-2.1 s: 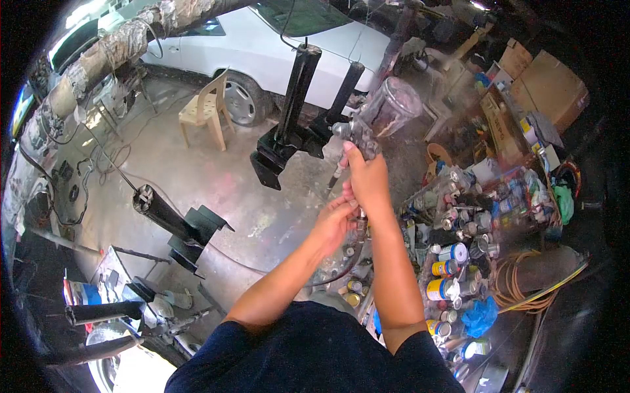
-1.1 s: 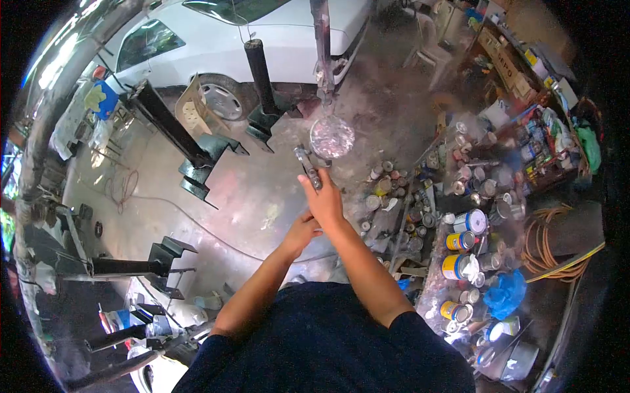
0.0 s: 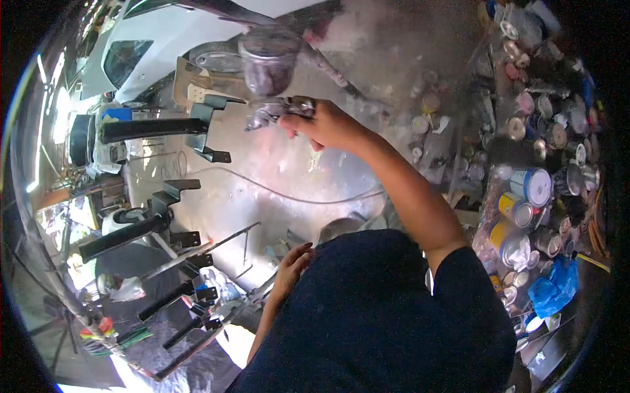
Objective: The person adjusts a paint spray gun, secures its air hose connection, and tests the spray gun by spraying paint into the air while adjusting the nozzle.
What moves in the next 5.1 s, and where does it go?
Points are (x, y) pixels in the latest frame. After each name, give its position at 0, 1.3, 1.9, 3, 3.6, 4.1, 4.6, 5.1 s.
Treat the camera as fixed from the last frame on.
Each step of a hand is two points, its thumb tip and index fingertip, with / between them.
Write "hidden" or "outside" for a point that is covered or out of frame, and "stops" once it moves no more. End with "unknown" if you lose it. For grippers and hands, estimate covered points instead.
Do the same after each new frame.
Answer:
metal paint spray gun with cup: (273, 96) (155, 66) (203, 90) (205, 29) (305, 72) (294, 91) (280, 99) (266, 77)
dark red air hose: (335, 201) (293, 273) (308, 259) (334, 192) (268, 159) (382, 85) (240, 126) (219, 109)
left hand: (307, 253)/(310, 245) (263, 178)/(284, 166) (303, 188)/(321, 169) (340, 229)/(346, 213) (326, 150)/(296, 127) (308, 87)/(305, 88) (290, 95)/(288, 103) (283, 77)/(277, 80)
right hand: (281, 124)/(286, 121) (137, 125)/(179, 131) (189, 155)/(226, 137) (201, 46)/(226, 57) (303, 111)/(297, 88) (313, 108)/(300, 98) (328, 68)/(327, 66) (280, 63)/(277, 64)

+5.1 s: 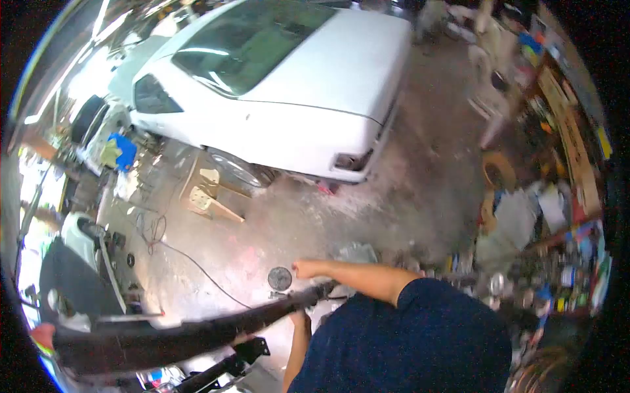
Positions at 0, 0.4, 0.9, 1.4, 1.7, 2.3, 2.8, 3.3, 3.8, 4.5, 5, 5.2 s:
metal paint spray gun with cup: (280, 285) (261, 270) (215, 240) (249, 271) (249, 280) (205, 283) (179, 297) (190, 315) (131, 323) (189, 297) (207, 299) (186, 284)
dark red air hose: (231, 298) (232, 270) (275, 250) (204, 265) (226, 254) (196, 254) (234, 209) (220, 222) (184, 222) (216, 212) (185, 269) (173, 268)
left hand: (295, 294)/(289, 291) (267, 272)/(255, 279) (287, 316)/(288, 322) (350, 309)/(349, 310) (366, 263)/(362, 267) (275, 238)/(270, 241) (226, 254)/(221, 249) (217, 256)/(212, 257) (167, 256)/(161, 266) (213, 250)/(213, 252) (220, 251)/(221, 251) (239, 241)/(241, 243)
right hand: (296, 277)/(293, 271) (277, 283)/(267, 284) (226, 252)/(227, 256) (271, 267)/(261, 269) (272, 270)/(267, 268) (229, 275)/(229, 269) (192, 293)/(198, 285) (201, 291)/(197, 291) (154, 297)/(142, 302) (187, 279)/(199, 282) (202, 273)/(203, 277) (191, 274)/(203, 275)

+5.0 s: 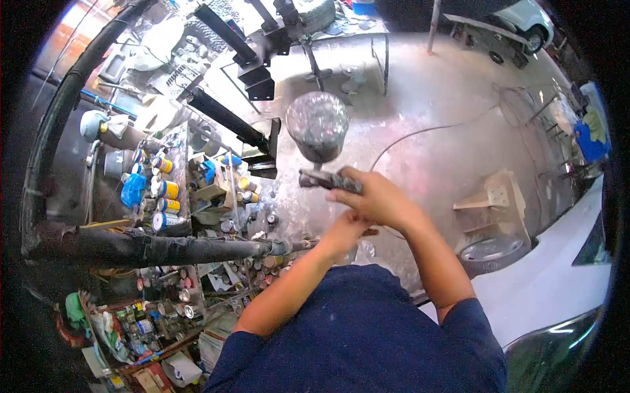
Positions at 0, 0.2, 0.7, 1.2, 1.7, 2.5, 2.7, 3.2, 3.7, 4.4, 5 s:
metal paint spray gun with cup: (320, 163) (347, 155) (331, 79) (314, 49) (285, 11) (312, 27) (305, 29) (275, 81) (279, 39) outside outside
dark red air hose: (382, 157) (383, 148) (411, 155) (420, 92) (417, 62) (435, 87) (427, 100) (409, 154) (410, 162) (393, 108) (420, 53)
left hand: (372, 215)/(379, 213) (362, 246)/(368, 238) (357, 216)/(353, 214) (378, 200)/(372, 201) (371, 174)/(367, 174) (377, 63)/(377, 58) (374, 63)/(375, 59) (351, 110)/(353, 99) (351, 92)/(357, 80) outside (357, 15)/(359, 13)
right hand: (330, 197)/(341, 184) (343, 179)/(347, 183) (328, 88)/(330, 103) (321, 56)/(322, 75) (291, 13)/(287, 39) (325, 42)/(325, 37) (318, 51)/(327, 39) (288, 108)/(293, 90) (287, 73)/(298, 64) outside outside

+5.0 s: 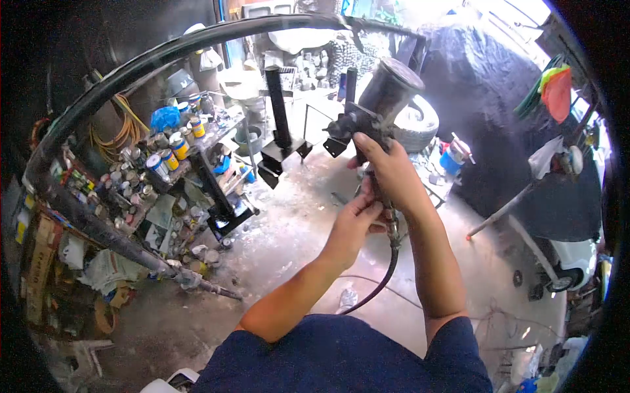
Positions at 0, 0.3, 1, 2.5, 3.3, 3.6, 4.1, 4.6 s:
metal paint spray gun with cup: (369, 120) (374, 117) (378, 121) (377, 140) (367, 130) (382, 121) (381, 121) (400, 92)
dark red air hose: (379, 288) (423, 244) (419, 223) (399, 241) (365, 237) (371, 233) (382, 228) (385, 201)
left hand: (378, 201)/(386, 199) (389, 181)/(391, 176) (387, 173)/(388, 169) (392, 199)/(394, 193) (368, 188)/(377, 186) (376, 174)/(385, 174) (389, 174)/(395, 172) (376, 204)/(381, 206)
right hand: (359, 135)/(360, 151) (369, 129)/(366, 141) (375, 127)/(366, 139) (372, 160)/(381, 153) (352, 147)/(360, 147) (366, 133)/(370, 141) (368, 138)/(377, 134) (389, 114)/(400, 105)

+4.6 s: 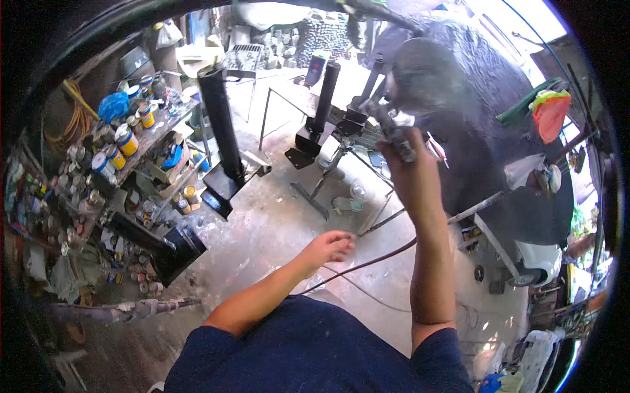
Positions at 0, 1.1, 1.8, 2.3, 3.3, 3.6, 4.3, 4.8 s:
metal paint spray gun with cup: (402, 116) (390, 110) (402, 105) (436, 88) (408, 133) (376, 140) (401, 115) (397, 108)
dark red air hose: (362, 265) (420, 173) (438, 168) (457, 167) (399, 237) (385, 244) (389, 231) (396, 226)
left hand: (346, 240)/(351, 238) (339, 263)/(333, 266) (338, 256)/(333, 258) (342, 250)/(335, 251) (352, 270)/(352, 268) (341, 274)/(339, 272) (340, 262)/(339, 258) (344, 262)/(343, 258)
right hand: (382, 146)/(398, 133) (397, 126)/(391, 130) (410, 113)/(395, 119) (441, 95)/(424, 103) (401, 152)/(405, 141) (375, 161)/(379, 154) (392, 129)/(397, 130) (389, 124)/(392, 122)

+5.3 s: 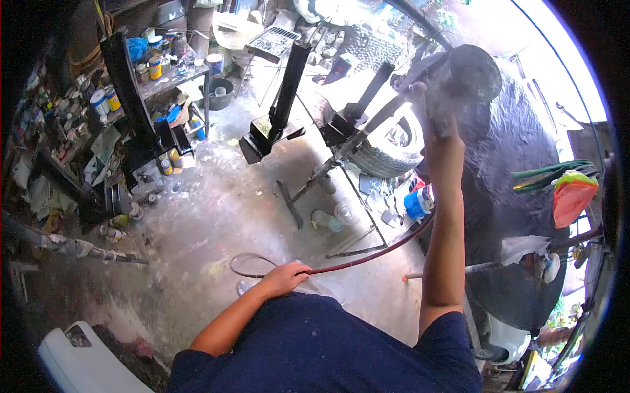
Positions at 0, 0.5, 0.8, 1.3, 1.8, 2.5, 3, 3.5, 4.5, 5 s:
metal paint spray gun with cup: (448, 100) (430, 149) (435, 133) (412, 141) (424, 127) (457, 103) (423, 120) (405, 129) (419, 163) (401, 237)
dark red air hose: (369, 257) (370, 269) (388, 244) (384, 239) (402, 227) (415, 209) (407, 224) (401, 229) (433, 217) hidden
left hand: (307, 277)/(309, 271) (289, 273)/(287, 266) (310, 263)/(308, 258) (321, 277)/(318, 277) (342, 263)/(337, 264) (348, 250)/(343, 249) (350, 261)/(345, 262) (348, 264)/(342, 266) (361, 249)/(355, 244) (527, 269)/(532, 280)
right hand: (423, 120)/(435, 115) (420, 157)/(413, 170) (433, 136)/(422, 142) (411, 142)/(402, 146) (428, 131)/(416, 135) (462, 110)/(447, 110) (428, 127)/(413, 129) (411, 136)/(398, 139) (423, 177)/(412, 176) (403, 265)/(395, 262)

